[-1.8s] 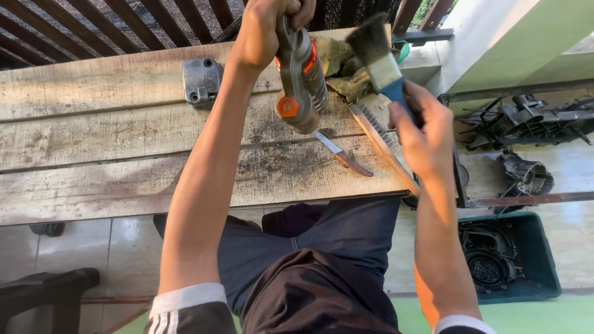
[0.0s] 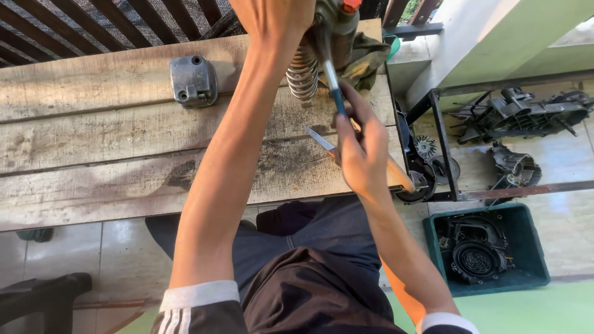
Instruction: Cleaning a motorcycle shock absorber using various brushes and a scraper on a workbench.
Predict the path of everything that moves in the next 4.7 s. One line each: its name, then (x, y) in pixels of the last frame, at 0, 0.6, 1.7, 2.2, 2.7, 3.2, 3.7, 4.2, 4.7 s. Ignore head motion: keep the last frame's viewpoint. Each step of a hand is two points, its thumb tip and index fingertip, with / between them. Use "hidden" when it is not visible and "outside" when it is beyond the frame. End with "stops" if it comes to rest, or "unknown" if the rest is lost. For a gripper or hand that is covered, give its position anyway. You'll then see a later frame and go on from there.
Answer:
shock absorber with coil spring and orange caps: (314, 45) (301, 37) hidden (292, 46) (285, 64) (288, 66) (297, 71) (292, 65) (292, 63)
blue-handled paintbrush: (331, 76) (327, 86) (336, 80) (387, 28) (383, 36) (388, 19) (393, 42) (381, 68) (399, 32)
left hand: outside/(292, 16) (225, 34)/(224, 46) unknown
right hand: (340, 118)/(345, 85) (338, 114)/(333, 96) (349, 90)/(351, 75) (386, 55)/(394, 29) (390, 63)/(396, 36) (400, 50)/(405, 28) (408, 72)/(412, 48) (399, 96)/(401, 73) (403, 65)/(403, 52)

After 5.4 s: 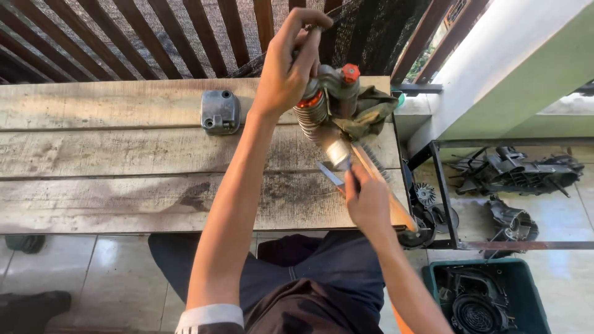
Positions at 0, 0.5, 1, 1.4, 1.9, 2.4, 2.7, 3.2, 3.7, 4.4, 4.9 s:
shock absorber with coil spring and orange caps: (320, 97) (315, 108) (305, 114) (305, 112) (314, 117) (319, 118) (320, 117) (315, 118) (316, 116) (328, 121) (326, 121)
blue-handled paintbrush: (340, 154) (390, 136) (351, 170) (336, 137) (327, 192) (324, 196) stops
knife with brown wooden handle: (338, 183) (338, 183) (338, 183) (338, 183) (338, 183) (345, 183) (360, 173) (386, 173) (376, 175) (388, 126) (384, 124)
left hand: (312, 28)/(325, 23) (309, 15)/(325, 47) (300, 17)/(305, 55) (313, 29)/(302, 68) (326, 37)/(313, 72) (338, 36)/(323, 71) (343, 36)/(329, 73) (348, 36)/(334, 73) (339, 31)/(329, 68) (360, 35)/(347, 70) (355, 33)/(346, 67)
right hand: (351, 167)/(353, 165) (397, 163)/(408, 135) (364, 183)/(363, 166) (346, 166)/(343, 145) (343, 200)/(339, 186) (355, 195)/(361, 193) (373, 187)/(372, 182) (418, 177)/(401, 191) (391, 200)/(380, 189) (412, 138)/(410, 119) (411, 138)/(408, 119)

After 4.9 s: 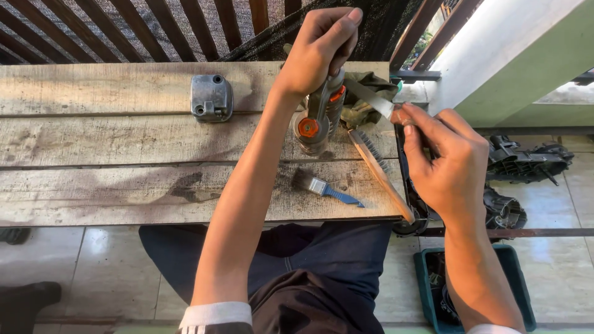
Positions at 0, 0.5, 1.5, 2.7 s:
knife with brown wooden handle: (388, 109) (381, 121) (384, 126) (366, 121)
left hand: (354, 12)/(344, 50) (353, 10)/(344, 46) (351, 6)/(349, 37) (336, 11)/(337, 39)
right hand: (411, 127)/(408, 107) (404, 136)/(400, 114) (390, 153)/(393, 131) (384, 143)/(384, 123)

